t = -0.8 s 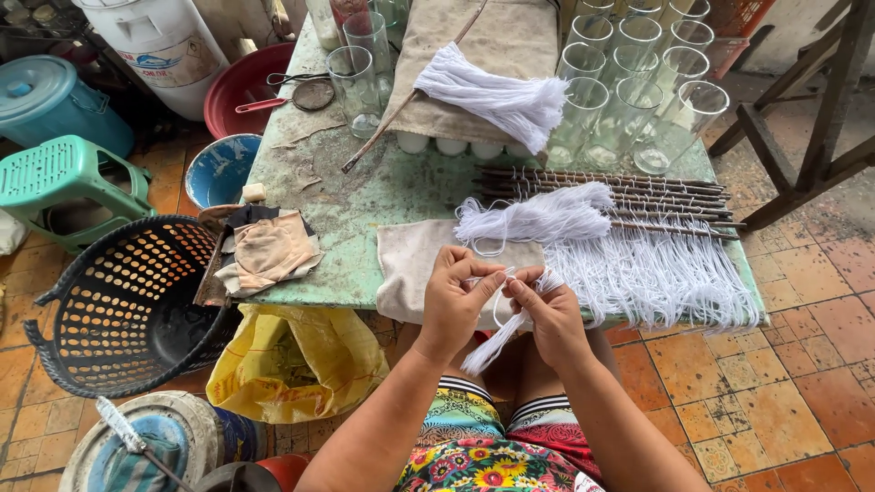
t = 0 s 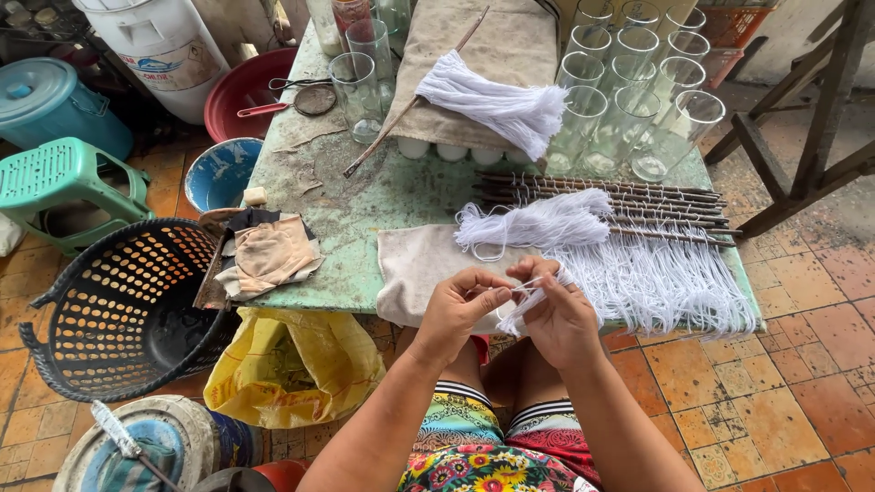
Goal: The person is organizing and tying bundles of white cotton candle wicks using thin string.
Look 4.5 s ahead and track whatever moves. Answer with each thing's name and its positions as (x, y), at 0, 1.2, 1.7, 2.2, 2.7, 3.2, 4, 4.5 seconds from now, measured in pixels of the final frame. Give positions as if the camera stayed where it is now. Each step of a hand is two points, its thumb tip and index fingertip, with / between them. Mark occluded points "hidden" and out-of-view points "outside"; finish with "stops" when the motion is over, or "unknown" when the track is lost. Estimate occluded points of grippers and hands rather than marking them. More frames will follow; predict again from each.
small bundle of white wicks: (533, 298) (529, 310) (537, 258) (526, 275) (551, 306) (571, 338) (578, 332) (555, 294)
small folded beige cloth: (435, 269) (457, 272) stops
thin white string: hidden hidden hidden hidden (489, 280) (472, 291) (487, 276) (498, 264)
left hand: (516, 290)/(515, 284) (416, 264)/(393, 239) (475, 256)/(463, 251) (290, 198)/(291, 208) (471, 271)/(475, 265) (418, 262)/(416, 261) (440, 250)/(431, 250) (476, 263)/(478, 266)
right hand: (541, 279)/(537, 289) (505, 343)/(519, 289) (498, 276)/(513, 233) (522, 243)/(518, 225) (522, 290)/(520, 290) (576, 301)/(571, 303) (598, 293)/(593, 294) (520, 294)/(521, 291)

